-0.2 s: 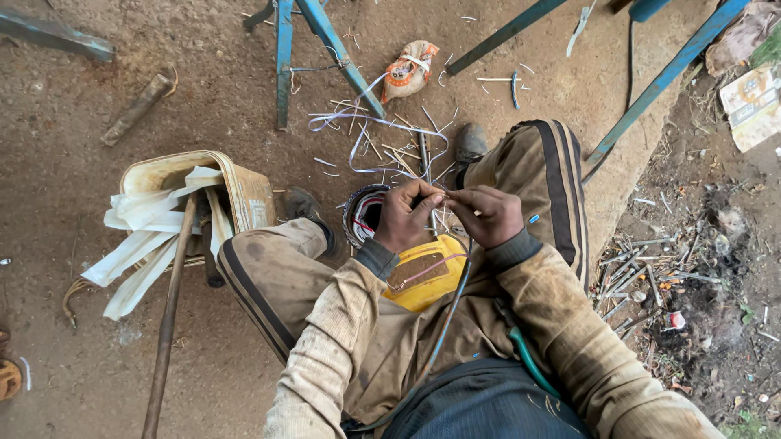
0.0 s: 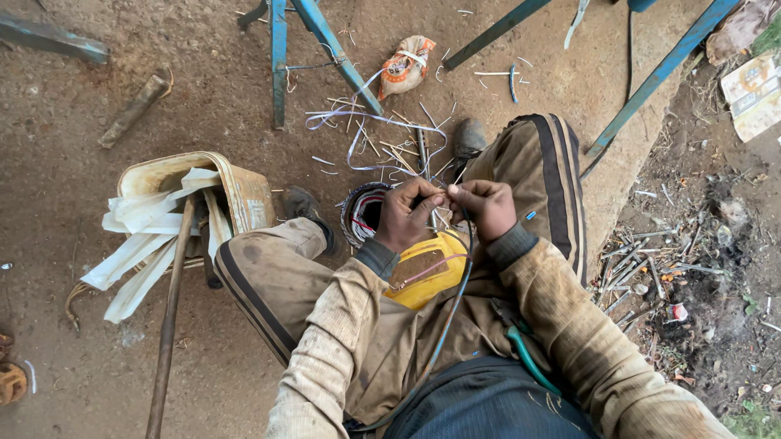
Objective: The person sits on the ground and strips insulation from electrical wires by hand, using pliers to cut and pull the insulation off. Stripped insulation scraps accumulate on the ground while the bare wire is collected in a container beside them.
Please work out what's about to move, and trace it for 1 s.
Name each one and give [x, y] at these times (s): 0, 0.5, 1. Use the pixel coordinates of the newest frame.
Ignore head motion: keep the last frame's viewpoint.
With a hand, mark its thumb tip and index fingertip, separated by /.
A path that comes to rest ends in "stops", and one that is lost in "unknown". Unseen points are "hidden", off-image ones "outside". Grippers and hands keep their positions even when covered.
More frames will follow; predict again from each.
right hand: [455, 188]/[452, 197] [451, 196]/[454, 179] [447, 194]/[441, 202]

